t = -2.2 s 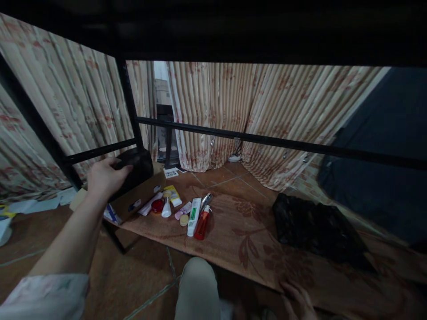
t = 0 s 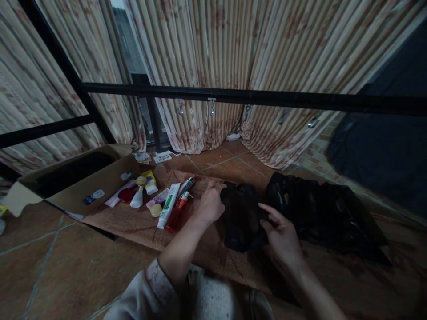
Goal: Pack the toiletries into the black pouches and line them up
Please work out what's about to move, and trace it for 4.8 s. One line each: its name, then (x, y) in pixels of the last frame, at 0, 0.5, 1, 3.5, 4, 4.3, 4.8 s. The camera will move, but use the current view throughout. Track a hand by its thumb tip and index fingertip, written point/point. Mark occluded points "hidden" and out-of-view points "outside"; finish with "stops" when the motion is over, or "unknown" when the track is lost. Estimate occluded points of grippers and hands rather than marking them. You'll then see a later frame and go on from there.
small round cream-colored jar: (155, 210) (155, 210) (155, 210) hidden (205, 195) (226, 190) (241, 187)
left hand: (218, 203)/(228, 188) (233, 210)/(234, 192) (223, 210)/(233, 193) unknown
right hand: (262, 219)/(259, 205) (253, 222)/(251, 214) (233, 240)/(230, 229) (237, 236)/(233, 228) stops

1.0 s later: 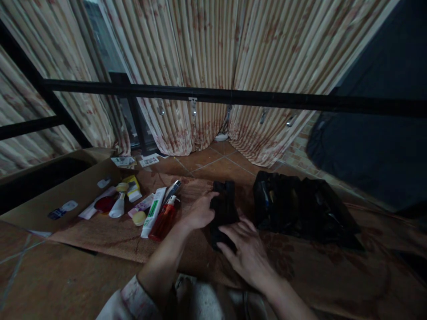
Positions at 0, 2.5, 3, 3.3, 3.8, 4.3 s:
small round cream-colored jar: (139, 218) hidden (190, 199) (211, 192) (225, 189) (220, 206)

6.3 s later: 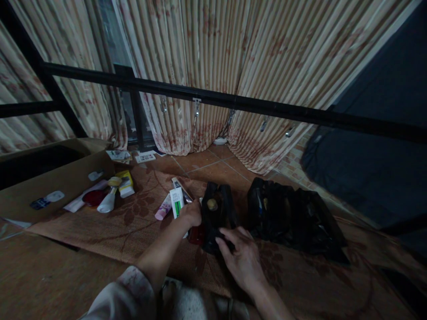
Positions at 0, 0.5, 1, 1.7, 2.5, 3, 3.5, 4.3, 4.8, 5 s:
red pump bottle: (196, 231) (193, 206) (190, 186) (207, 194) (214, 204) (218, 212) (216, 217) stops
left hand: (200, 219)/(202, 210) (195, 204)/(195, 201) (194, 179)/(196, 174) (211, 187)/(210, 179) (223, 199)/(220, 194) (225, 212)/(217, 214) (219, 206)/(217, 213) (180, 192)/(180, 194) (180, 195)/(176, 193) (188, 192)/(179, 185)

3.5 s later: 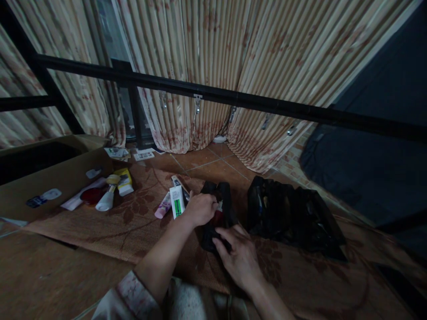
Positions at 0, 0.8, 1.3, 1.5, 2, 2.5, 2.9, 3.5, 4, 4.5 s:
shiny silver tube: (181, 188) (181, 188) (181, 188) (181, 188) (184, 186) (184, 179) (192, 184) (204, 183) (205, 186) (207, 190)
left hand: (219, 205)/(217, 212) (180, 190)/(180, 192) (180, 193)/(176, 192) (188, 191)/(179, 183) (189, 188)/(175, 179) (185, 172)/(183, 174) (189, 173)/(189, 177) (210, 183)/(208, 177) (211, 185)/(210, 179) (215, 187)/(214, 183)

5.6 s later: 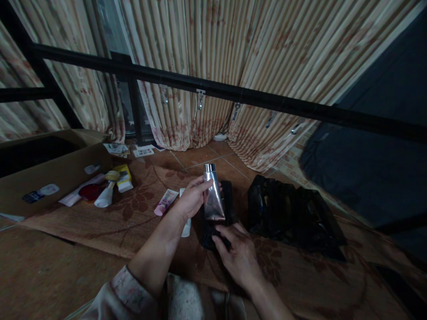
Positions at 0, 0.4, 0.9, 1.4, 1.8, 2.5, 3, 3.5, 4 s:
shiny silver tube: (213, 193) (213, 193) (213, 193) (213, 194) (213, 194) (213, 198) (214, 197) (215, 198) (218, 200)
left hand: (216, 181)/(216, 181) (216, 181)/(215, 181) (216, 181)/(215, 181) (216, 181)/(216, 181) (216, 181)/(215, 181) (215, 180)/(210, 170) (215, 180)/(209, 169) (213, 178)/(204, 173) (213, 178)/(205, 175)

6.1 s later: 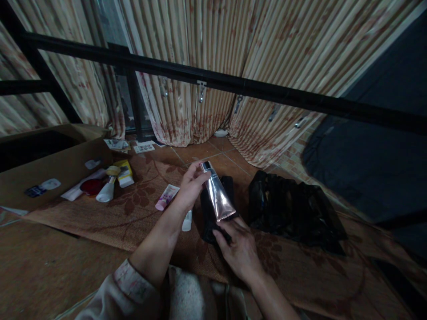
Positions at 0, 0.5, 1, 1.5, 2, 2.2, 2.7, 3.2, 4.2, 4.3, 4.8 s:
black mesh pouch: (213, 218) (213, 218) (213, 218) (213, 218) (213, 216) (213, 213) (221, 215) stops
shiny silver tube: (217, 194) (217, 193) (217, 194) (217, 194) (217, 193) (218, 193) (230, 187) (243, 188) (250, 191) stops
left hand: (213, 174)/(208, 166) (214, 173)/(209, 166) (214, 174)/(209, 167) (214, 174)/(209, 168) (214, 174)/(209, 168) (213, 174)/(207, 166) (216, 180)/(214, 170) (218, 179)/(219, 172) (231, 188)/(228, 180) (231, 189)/(229, 181) (233, 190)/(231, 186)
right hand: (218, 231)/(213, 225) (218, 231)/(213, 226) (218, 231)/(213, 226) (217, 232)/(213, 226) (214, 231)/(213, 226) (215, 229)/(215, 224) (248, 211)/(243, 209) (267, 204)/(253, 208) (265, 201)/(257, 208) (266, 200)/(259, 209) (262, 199)/(251, 208)

